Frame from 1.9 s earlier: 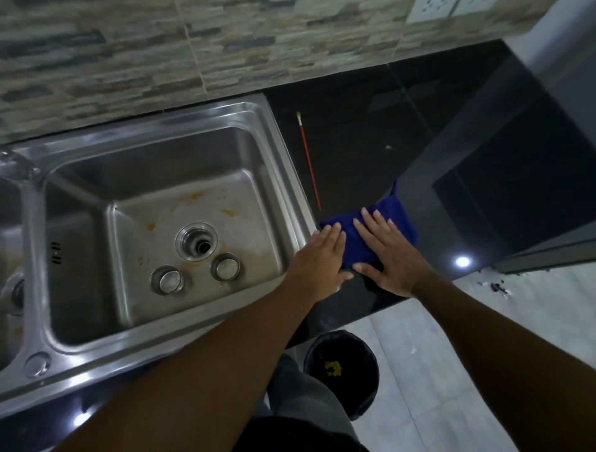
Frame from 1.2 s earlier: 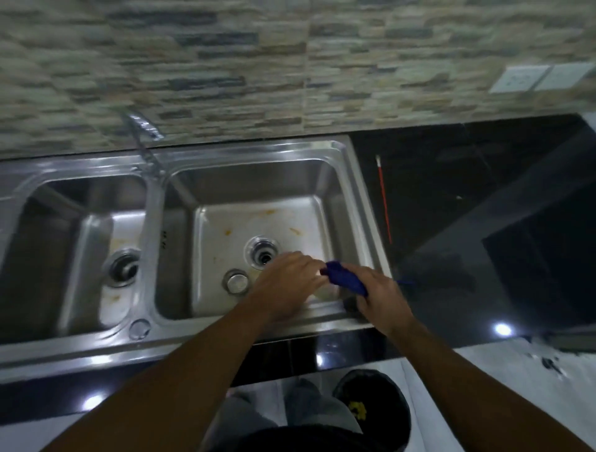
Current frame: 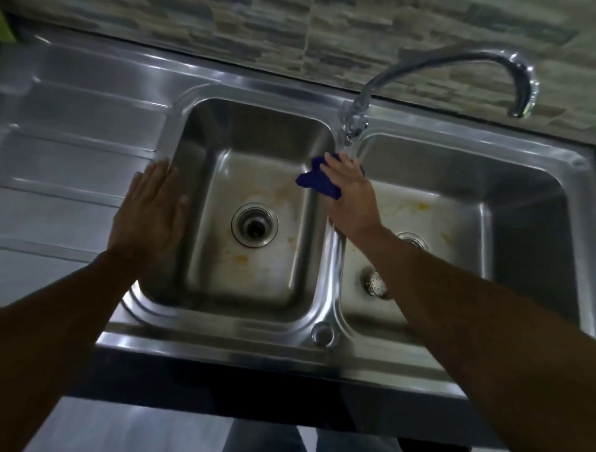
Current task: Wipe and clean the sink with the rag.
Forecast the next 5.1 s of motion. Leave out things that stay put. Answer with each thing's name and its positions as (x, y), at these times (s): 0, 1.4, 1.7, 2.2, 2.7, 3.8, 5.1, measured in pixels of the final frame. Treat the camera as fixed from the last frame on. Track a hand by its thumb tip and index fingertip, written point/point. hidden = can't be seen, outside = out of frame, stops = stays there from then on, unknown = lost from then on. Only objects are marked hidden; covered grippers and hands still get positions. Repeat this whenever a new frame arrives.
blue rag: (325, 177) (263, 99) (303, 117) (311, 110) (323, 177) (224, 314) (153, 231)
left hand: (183, 196)/(172, 166) (168, 181)/(162, 154) (170, 182)/(163, 155) (166, 179)/(162, 154) (165, 181)/(162, 155) (110, 238)/(109, 202) (95, 229)/(96, 195)
right hand: (327, 191)/(325, 164) (263, 127)/(229, 82) (291, 140)/(276, 98) (317, 146)/(300, 96) (312, 201)/(316, 161) (222, 346)/(201, 308) (174, 259)/(139, 231)

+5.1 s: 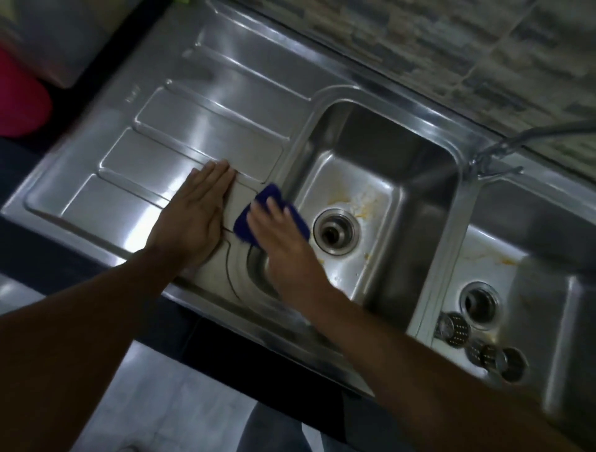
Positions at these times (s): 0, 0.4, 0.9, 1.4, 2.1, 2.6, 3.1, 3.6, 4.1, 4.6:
blue rag: (270, 218) (318, 112) (427, 144) (327, 188) (385, 209) (312, 233) (316, 243) (374, 235) (302, 238) (318, 216)
left hand: (222, 201)/(228, 169) (278, 149)/(279, 120) (284, 150)/(285, 122) stops
right hand: (280, 250)/(259, 215) (330, 134)/(320, 91) (414, 164)/(426, 116) (297, 196)/(311, 176) (364, 206)/(383, 191) (297, 257)/(282, 235) (309, 260)/(290, 236) (356, 241)/(370, 222) (303, 262)/(280, 237) (306, 240)/(295, 203)

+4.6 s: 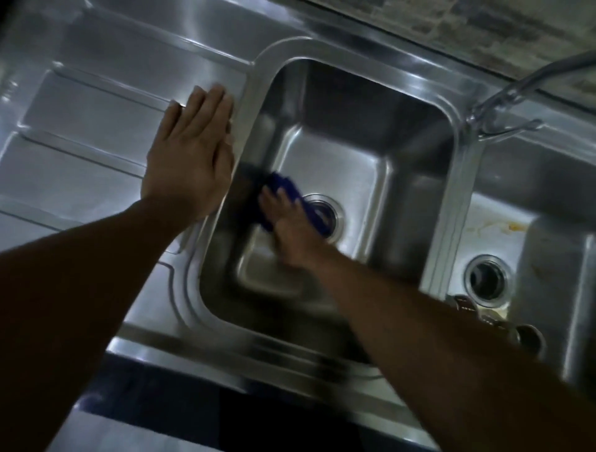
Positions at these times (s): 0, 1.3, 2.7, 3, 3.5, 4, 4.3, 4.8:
blue rag: (292, 205) (284, 265) (455, 198) (520, 230) (449, 198) (564, 251) (448, 201) (581, 260)
left hand: (223, 135)/(224, 94) (224, 136)/(222, 96) (486, 200)/(480, 152) (469, 204)/(481, 156) (486, 204)/(487, 156) (474, 202)/(482, 156) (480, 203)/(481, 157) (479, 201)/(482, 156)
right hand: (282, 235)/(262, 194) (286, 293)/(257, 267) (420, 218)/(439, 189) (492, 243)/(508, 220) (424, 224)/(431, 193) (525, 242)/(555, 233) (426, 233)/(429, 200) (550, 259)/(570, 241)

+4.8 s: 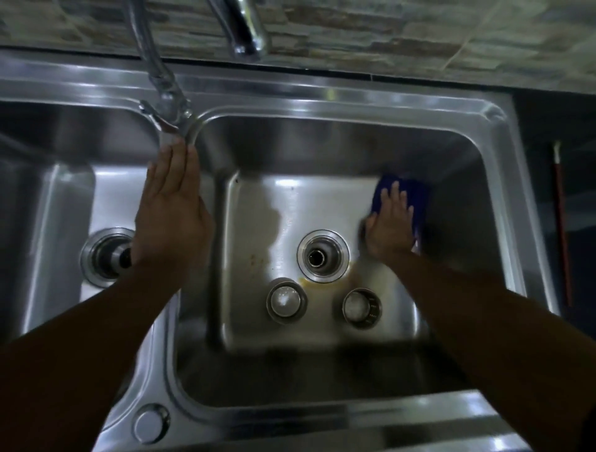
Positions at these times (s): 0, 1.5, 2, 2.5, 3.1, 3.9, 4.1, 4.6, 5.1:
blue rag: (400, 207) (401, 233) (346, 311) (365, 263) (399, 232) (369, 334) (365, 310) (380, 279) (412, 257)
metal sink strainer cup: (360, 308) (347, 278) (244, 231) (244, 236) (243, 236) (286, 266) (312, 267) (359, 264) (350, 234)
left hand: (191, 193)/(183, 146) (352, 305)/(347, 255) (263, 261)/(231, 213) (255, 263)/(235, 218) (253, 258)/(231, 216) (294, 294)/(282, 244) (321, 296)/(318, 251) (368, 295)/(364, 248) (353, 257)/(347, 209)
right hand: (375, 215)/(389, 191) (388, 259)/(381, 226) (366, 338)/(334, 329) (366, 294)/(348, 267) (391, 265)/(377, 228) (360, 348)/(376, 299) (358, 304)/(353, 298) (388, 296)/(366, 257) (418, 275)/(400, 249)

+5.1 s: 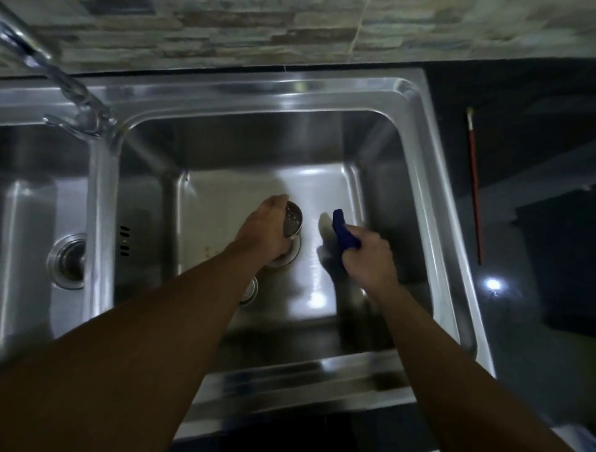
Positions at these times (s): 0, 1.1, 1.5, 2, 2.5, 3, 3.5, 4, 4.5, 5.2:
blue rag: (345, 234) (344, 249) (295, 272) (212, 251) (227, 232) (214, 293) (311, 275) (246, 277) (232, 289) (263, 279)
metal sink strainer cup: (290, 219) (313, 203) stops
metal sink strainer cup: (248, 290) (240, 287) (169, 228) (159, 206) (163, 209) (167, 212) (168, 212) (171, 223) (196, 240) (223, 213)
left hand: (292, 240)/(285, 196) (253, 311)/(241, 271) (183, 252)/(175, 200) (178, 230)/(165, 171) (181, 234)/(165, 176) (182, 239)/(169, 179) (177, 239)/(168, 184) (179, 251)/(175, 194) (203, 272)/(210, 223) (228, 236)/(225, 195)
right hand: (350, 251)/(334, 228) (337, 275)/(335, 241) (306, 313)/(286, 272) (191, 272)/(183, 246) (235, 255)/(218, 230) (229, 319)/(198, 302) (320, 303)/(294, 280) (249, 292)/(227, 269) (230, 272)/(219, 244) (268, 274)/(245, 249)

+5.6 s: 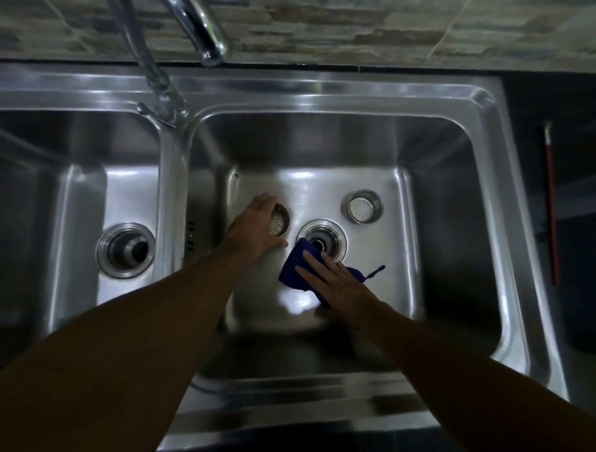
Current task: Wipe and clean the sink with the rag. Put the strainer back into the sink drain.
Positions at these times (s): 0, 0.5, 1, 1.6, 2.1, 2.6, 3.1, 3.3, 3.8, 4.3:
blue rag: (311, 269) (328, 281) (406, 310) outside outside outside outside stops
left hand: (285, 243)/(272, 195) (313, 301)/(315, 255) (404, 313)/(392, 309) outside (584, 377)/(593, 328) (583, 363)/outside (439, 334)/(462, 276) (347, 306)/(357, 245) (220, 245)/(217, 203) (222, 235)/(215, 200)
right hand: (323, 303)/(301, 264) (329, 307)/(319, 270) (400, 328)/(400, 309) outside outside outside (495, 355)/(504, 292) (426, 319)/(431, 261) (358, 261)/(360, 210) (359, 238)/(363, 194)

